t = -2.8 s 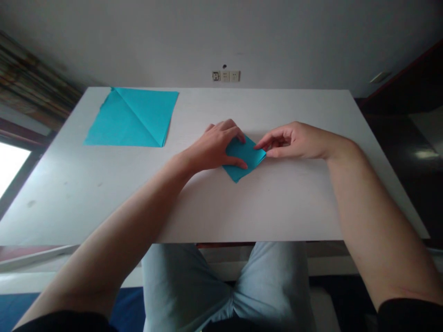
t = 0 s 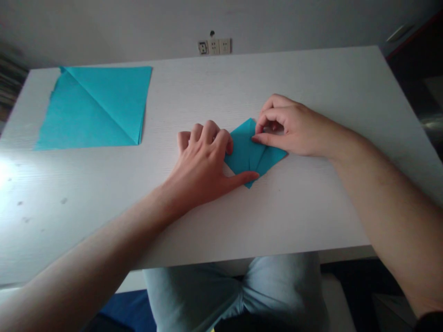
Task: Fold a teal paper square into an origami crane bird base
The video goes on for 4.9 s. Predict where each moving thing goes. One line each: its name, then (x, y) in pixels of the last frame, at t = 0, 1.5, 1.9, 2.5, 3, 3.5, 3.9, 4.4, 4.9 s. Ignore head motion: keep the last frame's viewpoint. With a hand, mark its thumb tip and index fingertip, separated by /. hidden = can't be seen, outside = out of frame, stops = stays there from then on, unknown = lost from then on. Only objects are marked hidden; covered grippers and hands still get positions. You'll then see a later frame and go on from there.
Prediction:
left hand: (249, 174)/(228, 156) (247, 173)/(240, 164) (246, 174)/(242, 164) stops

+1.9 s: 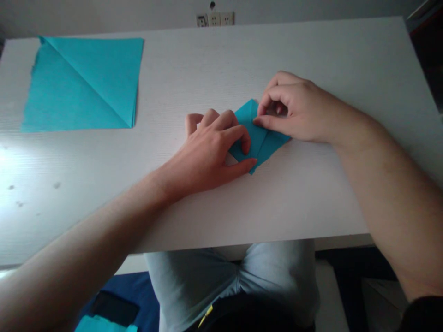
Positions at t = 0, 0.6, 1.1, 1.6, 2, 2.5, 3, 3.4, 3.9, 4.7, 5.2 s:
left hand: (247, 161)/(243, 152) (248, 164)/(243, 153) (248, 169)/(242, 154) (249, 153)/(243, 152) (248, 161)/(242, 151) (251, 164)/(244, 152) (250, 163)/(243, 154) (253, 162)/(243, 153) stops

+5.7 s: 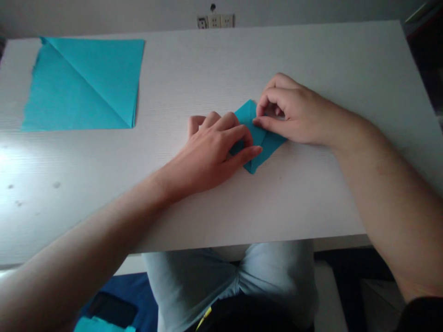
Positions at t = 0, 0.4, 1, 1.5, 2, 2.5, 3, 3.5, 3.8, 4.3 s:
small folded teal paper square: (255, 136) (255, 137) (254, 138) (254, 138) (255, 137) (256, 137) (252, 136) (243, 142) (252, 145) (254, 140)
left hand: (253, 152)/(246, 151) (252, 163)/(251, 145) (247, 163)/(249, 145) (253, 156)/(249, 144) (254, 155)/(247, 142) (251, 156)/(247, 142) (260, 162)/(261, 138) (230, 132)/(231, 135) (246, 151)/(252, 130) (244, 145)/(251, 125)
right hand: (245, 129)/(261, 120) (246, 128)/(259, 120) (247, 128)/(258, 122) (252, 130)/(259, 117) (256, 150)/(247, 107) (263, 121)/(264, 94) (258, 132)/(268, 119) (261, 130)/(271, 114) (258, 118)/(269, 112) (268, 144)/(290, 134)

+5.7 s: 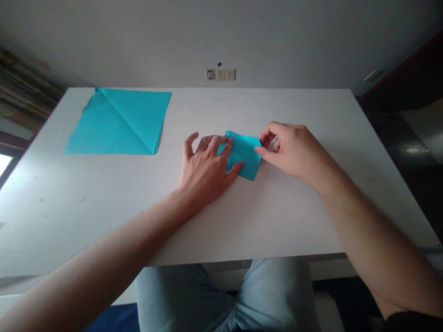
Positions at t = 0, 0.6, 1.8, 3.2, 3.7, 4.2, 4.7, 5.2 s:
small folded teal paper square: (242, 156) (245, 159) (245, 160) (248, 166) stops
left hand: (240, 161)/(238, 143) (242, 163)/(239, 142) (241, 161)/(240, 144) (243, 169)/(242, 144) (244, 170)/(243, 146) (247, 167)/(243, 145) stops
right hand: (257, 149)/(259, 146) (260, 159)/(248, 158) (256, 172)/(245, 168) (259, 173)/(246, 161) (256, 175)/(247, 158) stops

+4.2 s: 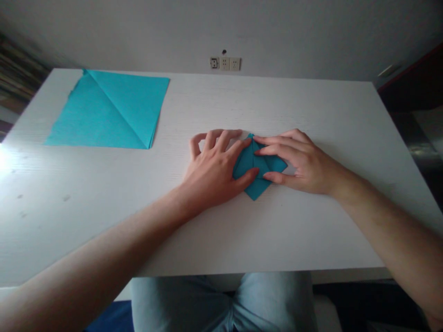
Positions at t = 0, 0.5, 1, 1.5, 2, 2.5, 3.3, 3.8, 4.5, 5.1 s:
left hand: (253, 166)/(249, 142) (255, 165)/(251, 140) (253, 166)/(252, 142) (259, 170)/(260, 144) (257, 167)/(256, 142) (257, 168)/(261, 141) (254, 167)/(253, 144) (254, 165)/(257, 144) (256, 174)/(260, 165) (251, 166)/(256, 161)
right hand: (263, 174)/(255, 157) (263, 173)/(253, 156) (262, 173)/(255, 154) (263, 172)/(254, 154) (262, 173)/(252, 144) (259, 173)/(249, 144) (262, 164)/(245, 146) (262, 157)/(245, 145) (263, 175)/(249, 143) (272, 176)/(259, 165)

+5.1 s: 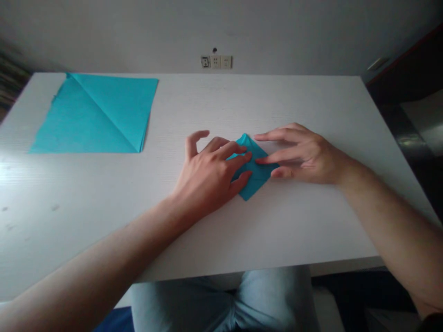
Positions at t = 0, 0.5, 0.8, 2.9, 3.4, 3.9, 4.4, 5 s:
left hand: (245, 165)/(250, 160) (247, 165)/(248, 160) (247, 163)/(251, 159) (238, 178)/(236, 181) (243, 184)/(247, 189) (243, 190)/(247, 192) (238, 173)/(239, 178) (244, 174)/(238, 178)
right hand: (266, 174)/(253, 163) (263, 161)/(250, 157) (258, 156)/(243, 140) (257, 188)/(258, 181) (262, 191)/(265, 188) (261, 191)/(267, 187) (259, 179)/(264, 179) (256, 179)/(259, 176)

